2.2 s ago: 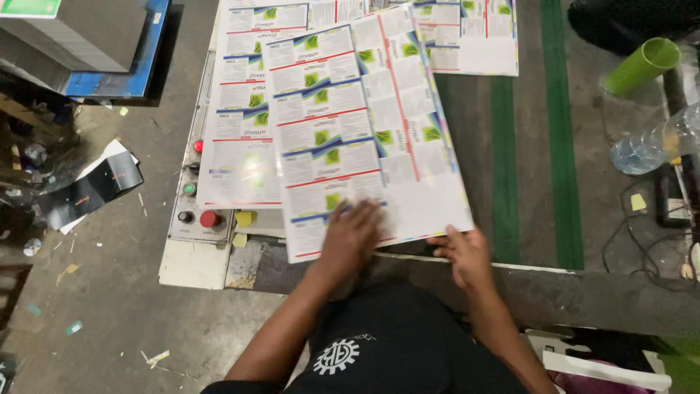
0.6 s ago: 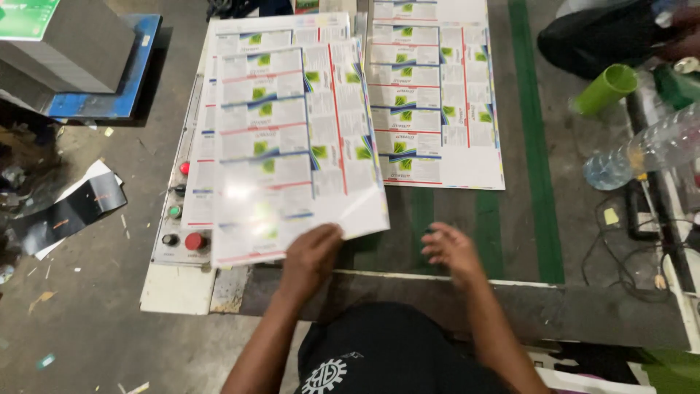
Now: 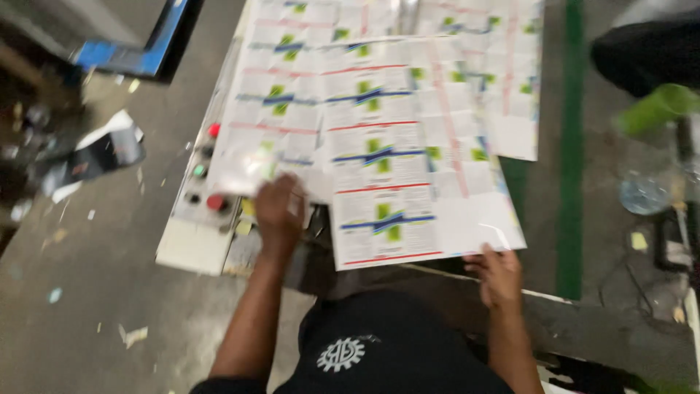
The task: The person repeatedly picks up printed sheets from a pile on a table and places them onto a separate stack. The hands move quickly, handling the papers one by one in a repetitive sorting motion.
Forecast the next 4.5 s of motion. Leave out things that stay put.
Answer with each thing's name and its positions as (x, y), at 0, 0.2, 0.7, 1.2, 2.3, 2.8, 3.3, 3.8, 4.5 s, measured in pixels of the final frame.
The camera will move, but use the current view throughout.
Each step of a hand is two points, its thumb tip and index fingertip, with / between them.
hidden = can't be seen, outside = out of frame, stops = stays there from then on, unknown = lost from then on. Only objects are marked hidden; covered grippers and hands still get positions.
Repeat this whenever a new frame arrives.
printed label sheet: (416, 153) (443, 154) (469, 192) (481, 187) (503, 75) (503, 75) (503, 75) (503, 75) hidden
printed label sheet: (284, 98) (284, 98) (284, 98) (284, 98) (313, 106) (345, 128) (422, 161) (488, 187) (483, 133)
printed label sheet: hidden hidden hidden hidden hidden (263, 102) (263, 102) (338, 109) (342, 107)
left hand: (300, 193)/(297, 186) (208, 176)/(205, 171) (201, 200)/(182, 204) (193, 198)/(183, 201) (343, 214)/(332, 184) (388, 235)/(394, 216) (361, 208)/(356, 189) (335, 211)/(331, 193) (320, 199)/(322, 189)
right hand: (486, 246)/(487, 237) (513, 261)/(514, 255) (523, 291)/(522, 288) (516, 299)/(516, 293) (487, 245)/(486, 237) (435, 240)/(431, 225) (484, 251)/(487, 239) (527, 290)/(531, 281) (502, 238)/(501, 233)

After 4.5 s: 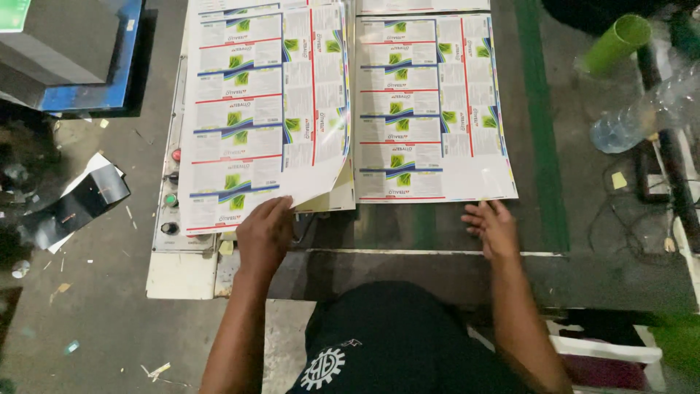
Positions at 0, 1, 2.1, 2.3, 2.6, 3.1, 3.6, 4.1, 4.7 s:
printed label sheet: (429, 109) (426, 49) (426, 49) (426, 49) hidden hidden hidden hidden hidden
printed label sheet: (268, 120) (390, 150) (430, 144) (428, 129) (419, 40) stops
printed label sheet: hidden (248, 108) (275, 131) (271, 131) (287, 136) (341, 145) (428, 151) (448, 166) (429, 138)
printed label sheet: hidden hidden hidden hidden hidden (226, 125) (226, 125) (269, 130) (278, 136)
left hand: (288, 209)/(287, 199) (320, 206)/(303, 182) (306, 213)/(305, 201) (301, 213)/(299, 201) (335, 230)/(338, 217) (372, 235)/(367, 214) (318, 229)/(292, 194) (298, 214)/(294, 197) (302, 217)/(303, 202)
right hand: (482, 203)/(482, 197) (480, 233)/(477, 228) (490, 232)/(491, 226) (489, 219)/(488, 214) (454, 235)/(451, 224) (442, 228)/(435, 224) (504, 243)/(502, 237) (514, 261)/(513, 257) (489, 228)/(488, 224)

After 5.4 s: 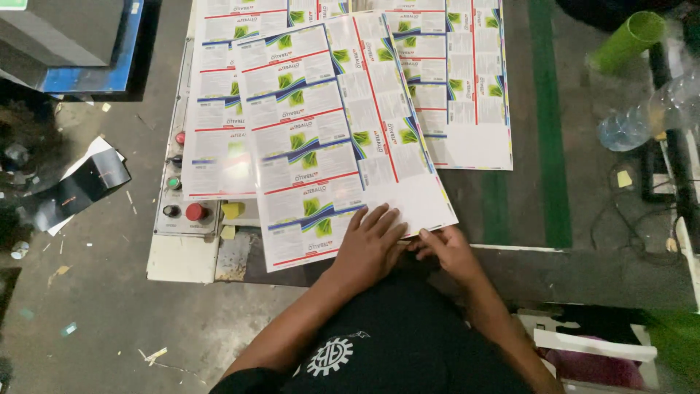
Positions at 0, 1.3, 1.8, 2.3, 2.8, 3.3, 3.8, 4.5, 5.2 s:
printed label sheet: (334, 137) (446, 158) (436, 140) (432, 17) (432, 17) (432, 17) (432, 17) (432, 17) hidden
printed label sheet: (219, 109) (284, 115) (287, 121) (296, 123) (356, 147) (443, 149) (458, 160) (432, 127) (447, 19)
printed label sheet: hidden hidden hidden hidden (229, 110) (229, 110) (274, 98) (273, 112) (343, 154)
left hand: (396, 244)/(400, 222) (297, 197)/(297, 187) (307, 201)/(304, 192) (342, 221)/(340, 212) (357, 220)/(348, 201) (319, 216)/(297, 180) (292, 185)/(291, 179) (301, 202)/(296, 195) (404, 248)/(405, 235)
right hand: (424, 234)/(417, 227) (510, 261)/(507, 258) (491, 237)/(488, 235) (446, 228)/(443, 215) (450, 225)/(444, 223) (500, 244)/(497, 239) (506, 258)/(504, 253) (477, 217)/(475, 214) (420, 236)/(412, 231)

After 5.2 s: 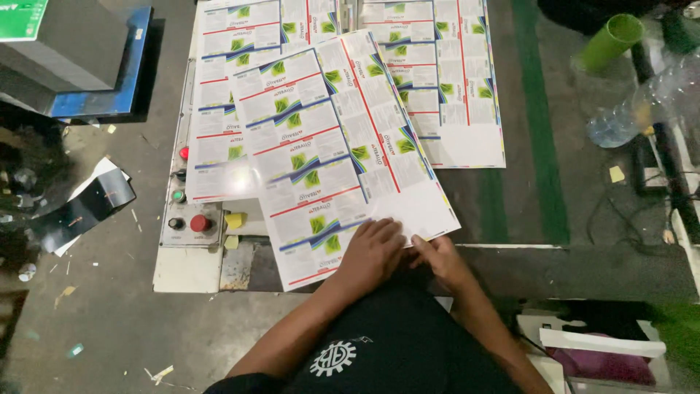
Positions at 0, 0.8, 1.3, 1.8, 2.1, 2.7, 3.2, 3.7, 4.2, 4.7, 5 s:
printed label sheet: (334, 159) (444, 172) (447, 181) (432, 149) (427, 120) (396, 23) stops
printed label sheet: (230, 93) (230, 93) (268, 116) (264, 126) (256, 127) (324, 156) (405, 152) (445, 173) (432, 163) (428, 117) (430, 92)
printed label sheet: hidden hidden hidden hidden hidden (210, 100) (210, 100) (254, 106) (255, 113) (253, 123) (266, 124)
left hand: (400, 250)/(400, 238) (279, 210)/(245, 183) (290, 204)/(282, 178) (282, 204)/(285, 196) (277, 204)/(277, 195) (378, 258)/(377, 242) (291, 208)/(279, 187) (277, 203)/(271, 188) (268, 201)/(267, 198) (267, 212)/(267, 204) (286, 223)/(285, 211)
right hand: (417, 240)/(409, 235) (500, 254)/(501, 246) (502, 271)/(502, 263) (481, 225)/(479, 219) (476, 196)/(475, 191) (412, 230)/(408, 221) (479, 230)/(480, 222) (503, 258)/(506, 252) (484, 242)/(485, 235) (473, 191)/(470, 189) (458, 202)/(475, 181)

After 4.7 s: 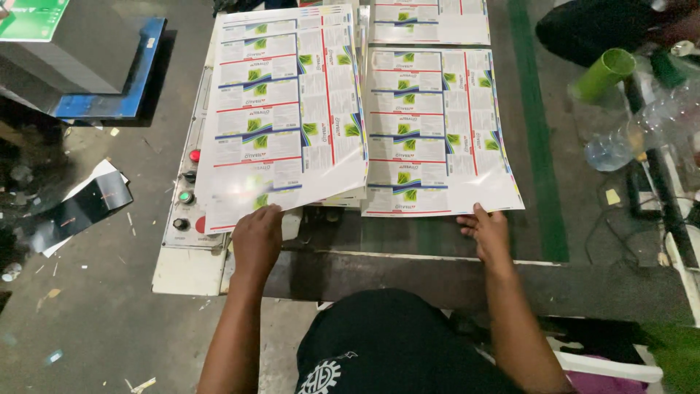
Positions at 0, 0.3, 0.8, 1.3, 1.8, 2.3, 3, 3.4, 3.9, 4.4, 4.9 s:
printed label sheet: (435, 131) (439, 108) (440, 65) outside outside outside outside outside hidden hidden hidden
printed label sheet: (284, 126) (302, 127) (332, 125) (369, 122) (445, 135) (437, 132) (413, 15) stops
printed label sheet: hidden hidden hidden (292, 65) (292, 65) (285, 91) (290, 135) (333, 146) (388, 154) (422, 150) (423, 146)
printed label sheet: hidden hidden hidden hidden hidden hidden (216, 102) (216, 102) (216, 102) (216, 102) (255, 98)
left hand: (277, 216)/(277, 209) (297, 228)/(296, 216) (320, 231)/(318, 219) (366, 226)/(366, 211) (348, 196)/(342, 177) (311, 204)/(307, 191) (366, 237)/(364, 225) (376, 237)/(374, 218) (334, 211)/(319, 186) (315, 207)/(311, 188) (299, 201)/(298, 195)
right hand: (478, 205)/(474, 203) (464, 215)/(480, 195) (447, 144)/(464, 127) (404, 223)/(396, 207) (470, 222)/(464, 219) (451, 217)/(450, 212) (409, 228)/(404, 217) (432, 222)/(430, 216) (477, 235)/(476, 228) (502, 241)/(505, 232) (498, 233)/(497, 228)

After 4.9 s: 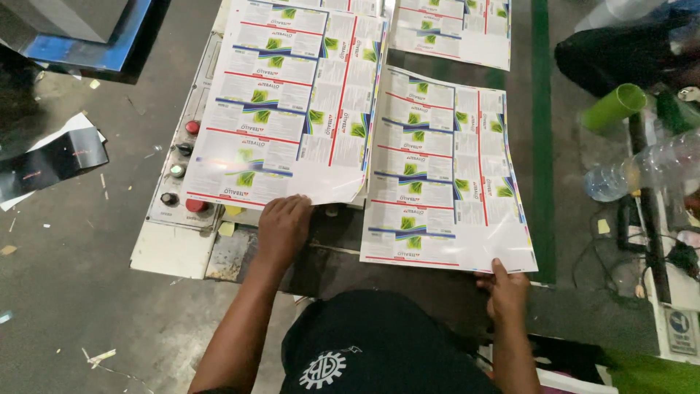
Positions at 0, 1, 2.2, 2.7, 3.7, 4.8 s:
printed label sheet: (446, 173) (453, 2) (453, 2) (453, 2) (453, 2) hidden
printed label sheet: (290, 104) (311, 114) (434, 172) (447, 155) (493, 67) (493, 67)
printed label sheet: hidden hidden (269, 91) (287, 100) (360, 165) (452, 187)
left hand: (308, 208)/(307, 201) (304, 212)/(303, 203) (300, 210)/(296, 184) (290, 204)/(290, 195) (394, 266)/(394, 251) (171, 204)/(161, 206)
right hand: (495, 260)/(494, 255) (472, 179)/(477, 173) (503, 275)/(508, 269) (495, 244)/(495, 238) (422, 243)/(413, 242) (489, 279)/(488, 272)

